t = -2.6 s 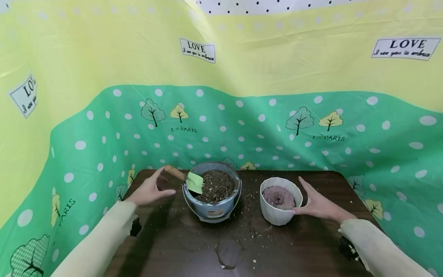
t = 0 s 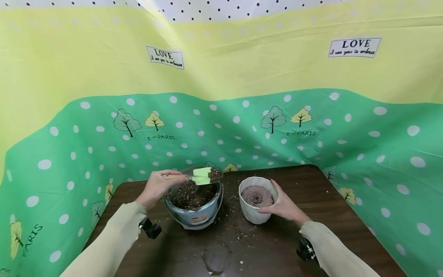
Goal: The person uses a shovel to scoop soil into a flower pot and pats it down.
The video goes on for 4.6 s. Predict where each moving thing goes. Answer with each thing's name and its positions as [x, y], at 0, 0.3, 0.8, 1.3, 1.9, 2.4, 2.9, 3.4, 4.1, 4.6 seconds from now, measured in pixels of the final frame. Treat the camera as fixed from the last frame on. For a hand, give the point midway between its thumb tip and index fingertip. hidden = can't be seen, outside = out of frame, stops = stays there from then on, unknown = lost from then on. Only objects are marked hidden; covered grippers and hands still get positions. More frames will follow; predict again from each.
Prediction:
small green garden shovel with wooden handle: [194, 177] [213, 177] [238, 183] [247, 189] [236, 181] [193, 170] [169, 174] [178, 181] [179, 185] [175, 181]
left hand: [191, 177] [211, 177] [239, 182] [250, 188] [238, 180] [193, 169] [168, 175] [176, 182] [178, 185] [174, 182]

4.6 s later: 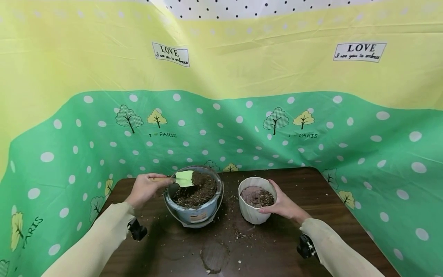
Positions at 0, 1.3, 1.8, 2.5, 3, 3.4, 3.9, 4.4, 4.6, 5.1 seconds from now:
small green garden shovel with wooden handle: [176, 179] [225, 176] [238, 181] [232, 179] [214, 169] [186, 165] [174, 171] [175, 174] [173, 175] [175, 187]
left hand: [176, 180] [227, 177] [240, 181] [235, 179] [214, 170] [186, 165] [174, 172] [175, 175] [174, 177] [177, 186]

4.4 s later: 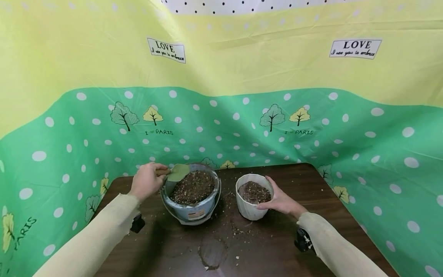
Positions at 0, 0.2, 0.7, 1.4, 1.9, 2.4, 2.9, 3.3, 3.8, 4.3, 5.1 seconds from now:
small green garden shovel with wooden handle: [172, 172] [170, 173] [172, 185] [171, 182] [171, 178] [184, 174] [208, 174] [219, 177] [223, 179] [223, 179] [215, 173]
left hand: [172, 173] [171, 175] [174, 184] [172, 181] [171, 179] [181, 177] [207, 175] [219, 179] [225, 180] [225, 179] [216, 174]

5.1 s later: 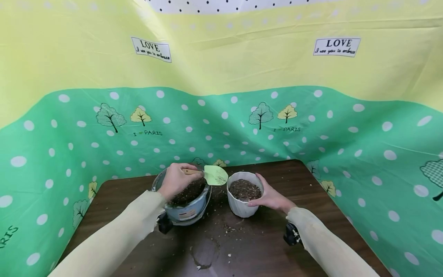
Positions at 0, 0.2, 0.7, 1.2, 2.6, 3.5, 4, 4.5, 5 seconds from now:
small green garden shovel with wooden handle: [206, 172] [198, 172] [163, 169] [161, 174] [173, 185] [165, 180] [177, 176] [201, 178] [215, 181]
left hand: [207, 173] [198, 171] [165, 170] [162, 176] [173, 184] [163, 181] [173, 178] [198, 178] [216, 181]

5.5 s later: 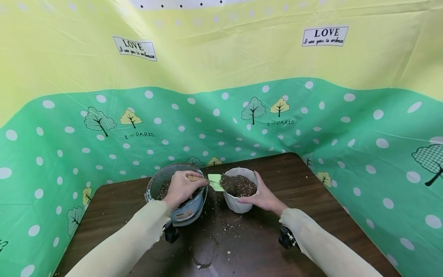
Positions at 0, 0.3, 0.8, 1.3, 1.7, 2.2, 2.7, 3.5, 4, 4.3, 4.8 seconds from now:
small green garden shovel with wooden handle: [210, 182] [208, 179] [190, 171] [160, 170] [161, 175] [165, 184] [166, 187] [162, 184] [181, 178] [201, 175] [218, 182]
left hand: [212, 181] [211, 179] [192, 170] [160, 170] [160, 176] [165, 183] [168, 187] [163, 186] [179, 179] [200, 177] [218, 181]

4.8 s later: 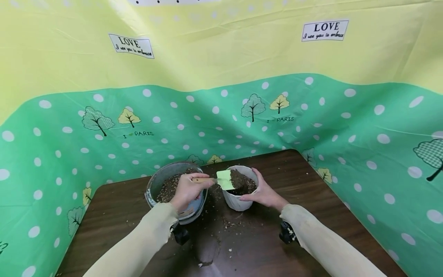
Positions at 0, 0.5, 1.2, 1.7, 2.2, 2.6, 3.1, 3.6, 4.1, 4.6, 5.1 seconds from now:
small green garden shovel with wooden handle: [218, 180] [218, 181] [182, 169] [154, 172] [154, 179] [156, 186] [162, 186] [159, 183] [170, 175] [198, 173] [220, 177]
left hand: [219, 180] [217, 181] [181, 171] [156, 173] [155, 182] [155, 187] [163, 186] [160, 184] [169, 177] [198, 174] [221, 177]

